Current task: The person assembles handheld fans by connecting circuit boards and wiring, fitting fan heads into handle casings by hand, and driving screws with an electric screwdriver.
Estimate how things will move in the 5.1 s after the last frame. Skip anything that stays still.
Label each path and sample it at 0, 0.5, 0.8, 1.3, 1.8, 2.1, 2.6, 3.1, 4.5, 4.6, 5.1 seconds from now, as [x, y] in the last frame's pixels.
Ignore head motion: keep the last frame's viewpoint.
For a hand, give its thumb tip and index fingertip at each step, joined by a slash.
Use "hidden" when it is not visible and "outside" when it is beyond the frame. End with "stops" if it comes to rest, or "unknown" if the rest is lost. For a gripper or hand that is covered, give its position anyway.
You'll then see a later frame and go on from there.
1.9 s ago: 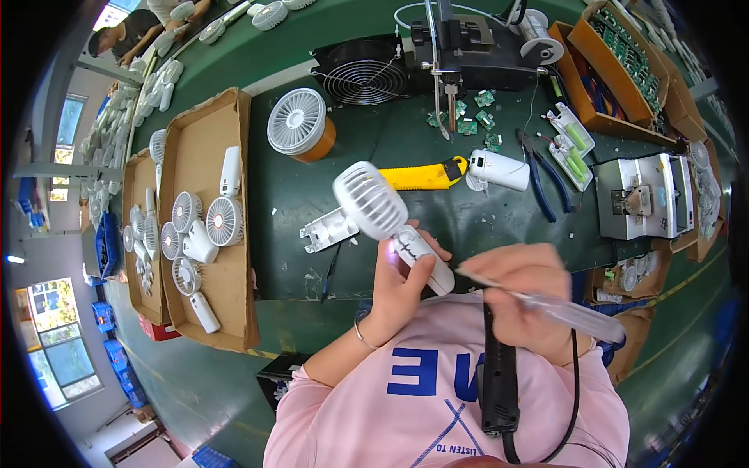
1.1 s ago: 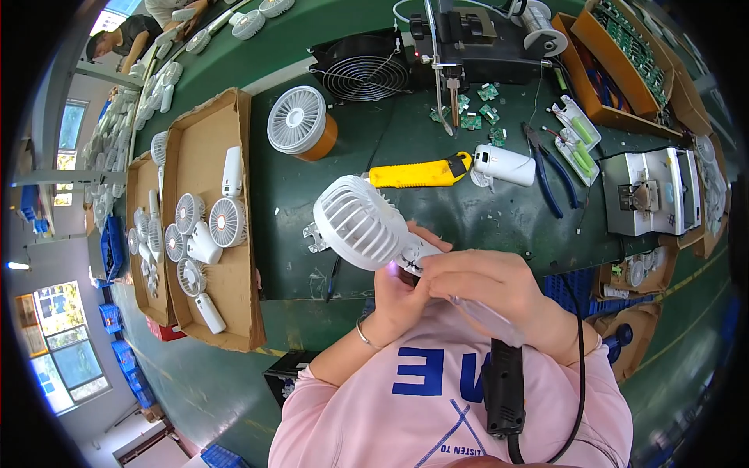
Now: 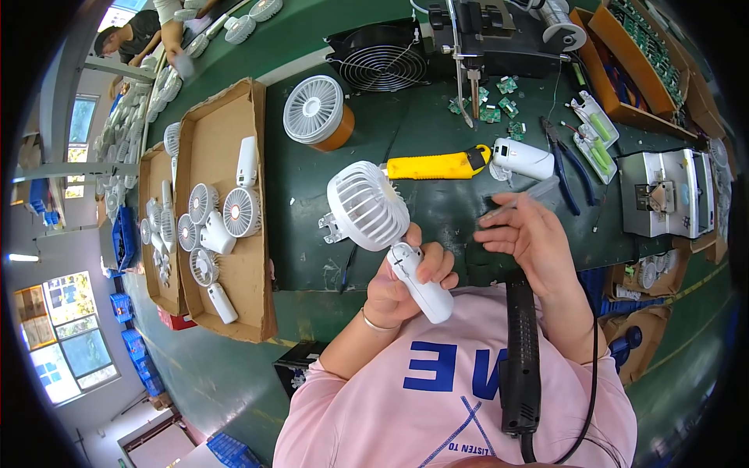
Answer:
white handheld fan: [386, 234] [388, 233] [402, 240] [466, 265] [445, 269] [416, 255] [392, 238] [387, 245] [392, 253] [391, 246] [385, 232]
clear-handled screwdriver: [529, 195] [472, 187] [472, 187] [472, 187] [472, 187] [477, 184] [516, 238] [500, 312] [500, 266] [497, 275] [493, 180]
black electric screwdriver: [521, 363] [521, 369] [523, 366] [505, 366] stops
left hand: [397, 294]/[411, 240] [386, 295]/[413, 240] [415, 306]/[442, 246] [469, 321]/[467, 273] [458, 330]/[471, 296] [445, 303]/[454, 273] [443, 274]/[433, 239] [455, 276]/[435, 240] [451, 299]/[429, 249] [442, 297]/[427, 244] [388, 275]/[408, 238]
right hand: [521, 198]/[500, 204] [550, 393]/[493, 363] [508, 325]/[477, 272] [451, 293]/[460, 211] [475, 238]/[476, 197] [516, 193]/[517, 170] [509, 234]/[511, 217] [467, 314]/[473, 293] [468, 286]/[462, 269] [467, 287]/[462, 271] [507, 219]/[483, 215]

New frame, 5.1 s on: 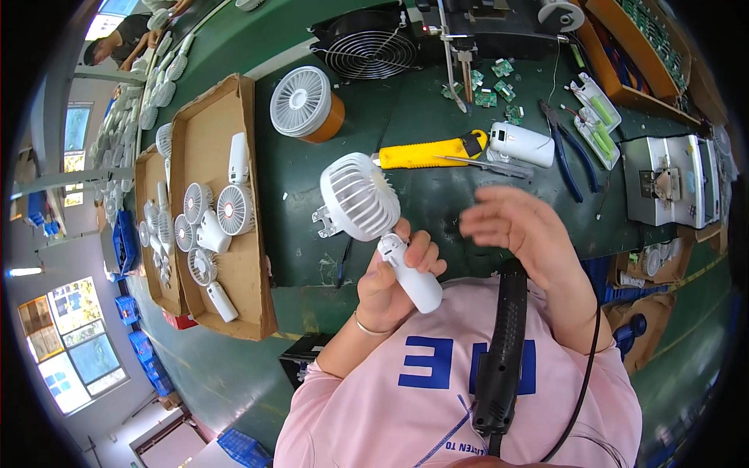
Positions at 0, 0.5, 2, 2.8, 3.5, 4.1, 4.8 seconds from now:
white handheld fan: [378, 226] [420, 231] [477, 238] [472, 242] [204, 128] [155, 99] hidden
black electric screwdriver: [501, 360] [586, 266] [586, 348] [577, 344] [616, 218] [621, 229] [612, 261]
white handheld fan: [205, 218] [205, 218] [205, 218] [205, 218] [205, 218] [197, 216] [394, 202]
round white fan grille cover: [194, 202] [194, 202] [194, 202] [194, 202] [194, 202] [181, 198] [375, 171]
left hand: [383, 270]/[403, 231] [438, 265]/[460, 237] [485, 269]/[501, 250] [492, 275]/[495, 256] [215, 162]/[203, 157] [215, 211]/[206, 215] [429, 243]/[435, 194]
right hand: [506, 208]/[481, 204] [608, 297]/[538, 245] [603, 365]/[598, 329] [595, 370]/[590, 317] [667, 254]/[608, 173] [667, 267]/[615, 185] [640, 318]/[602, 220]

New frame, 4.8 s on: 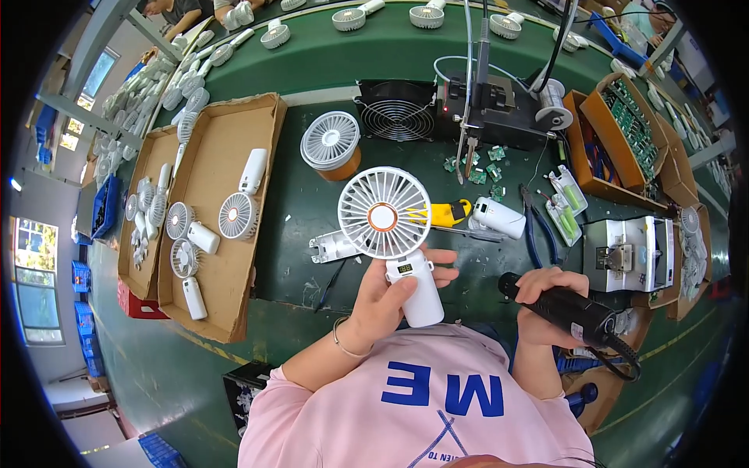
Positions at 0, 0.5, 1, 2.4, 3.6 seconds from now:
black electric screwdriver: [562, 308] [595, 278] [562, 241] stops
white handheld fan: [396, 240] [417, 238] [459, 270] [410, 282] [453, 298]
round white fan grille cover: [384, 213] [434, 228] [477, 258] [522, 246] [522, 246]
white fan propeller: hidden hidden hidden [443, 296] [517, 202]
left hand: [415, 279]/[425, 243] [429, 284]/[419, 246] [445, 316]/[448, 290] [412, 295]/[445, 259] [458, 297]/[481, 310]
right hand: [586, 354]/[557, 279] [590, 269]/[587, 252] [486, 299]/[499, 261] [443, 312]/[472, 250] [558, 283]/[548, 269]

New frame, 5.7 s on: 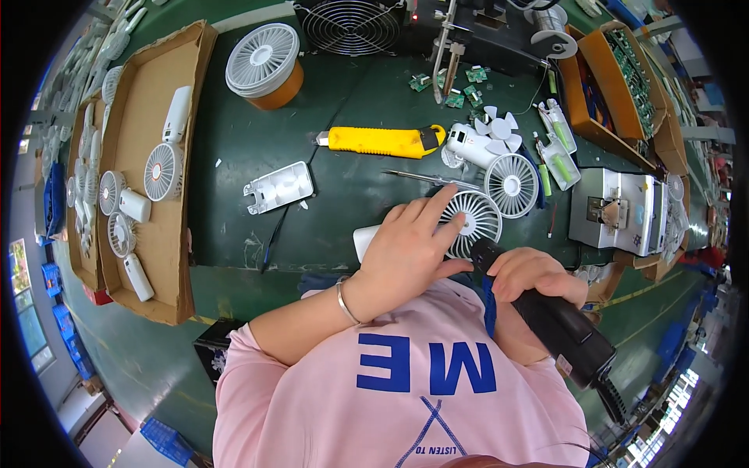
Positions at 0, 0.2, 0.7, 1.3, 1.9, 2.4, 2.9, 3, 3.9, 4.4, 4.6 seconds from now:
black electric screwdriver: [550, 318] [545, 315] [548, 314] [563, 292] [595, 256] [569, 231] [566, 241] [570, 242] [614, 270] [586, 316] [561, 308]
left hand: [457, 268]/[460, 220] [459, 268]/[464, 221] [458, 268]/[463, 220] [460, 267]/[463, 220] [456, 248]/[453, 238] [451, 246]/[448, 238] [446, 241]/[444, 235] [440, 237]/[436, 233] [468, 236]/[471, 213] [441, 227]/[447, 219] [443, 217]/[437, 228]
right hand: [511, 301]/[547, 282] [503, 299]/[550, 284] [531, 327]/[550, 284] [588, 347]/[557, 266] [638, 328]/[604, 204] [619, 295]/[554, 190] [555, 231]/[546, 204] [558, 232]/[549, 206] [650, 317]/[614, 225] [559, 311]/[589, 293] [528, 307]/[558, 278]

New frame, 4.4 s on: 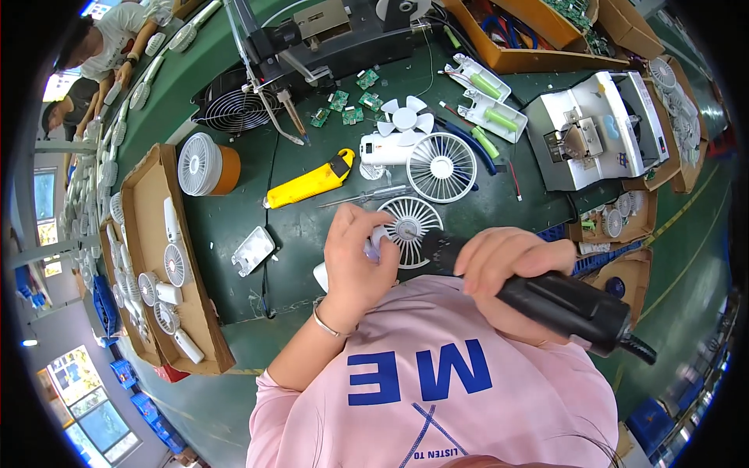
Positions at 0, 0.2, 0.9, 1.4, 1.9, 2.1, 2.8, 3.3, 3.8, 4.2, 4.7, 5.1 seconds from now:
black electric screwdriver: [538, 295] [507, 291] [495, 290] [491, 303] [485, 307] [486, 312] [485, 310] [579, 258] [667, 197] [657, 136] [485, 314] [467, 303]
left hand: [387, 238]/[385, 230] [378, 230]/[381, 241] [366, 251]/[380, 259] [371, 254]/[381, 264] [372, 260]/[384, 266] [366, 256]/[383, 265] [379, 242]/[387, 254] [404, 244]/[413, 230] [398, 252]/[413, 236] [407, 229]/[414, 213] [403, 236]/[412, 222] [406, 237]/[415, 223]
right hand: [490, 299]/[525, 267] [456, 301]/[483, 260] [483, 311]/[475, 273] [464, 312]/[469, 291] [455, 320]/[462, 299] [457, 324]/[464, 305] [455, 323]/[462, 301] [641, 309]/[584, 216] [723, 270]/[680, 143] [724, 177]/[651, 96] [488, 335]/[489, 289] [485, 353]/[462, 276]

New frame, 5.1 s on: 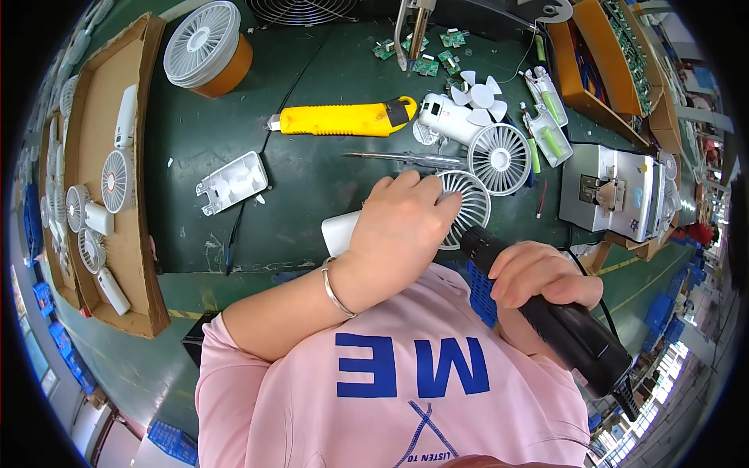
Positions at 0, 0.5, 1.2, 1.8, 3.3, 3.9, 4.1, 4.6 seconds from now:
black electric screwdriver: [552, 316] [530, 321] [660, 222] [567, 256] [558, 256] [551, 230] [556, 232] [650, 230]
white handheld fan: [421, 219] [418, 218] [412, 229] [413, 232] [413, 230] [404, 231] [404, 232] [413, 230]
left hand: [432, 218]/[448, 206] [433, 207]/[441, 183] [424, 220]/[427, 190] [428, 224]/[434, 191] [407, 211]/[429, 182] [404, 214]/[432, 182] [405, 216]/[433, 185] [432, 227]/[444, 187]
right hand: [563, 362]/[552, 290] [510, 331]/[516, 298] [703, 295]/[680, 198] [563, 274]/[555, 206] [476, 244]/[476, 232] [627, 303]/[543, 176] [629, 306]/[551, 182] [691, 265]/[677, 202]

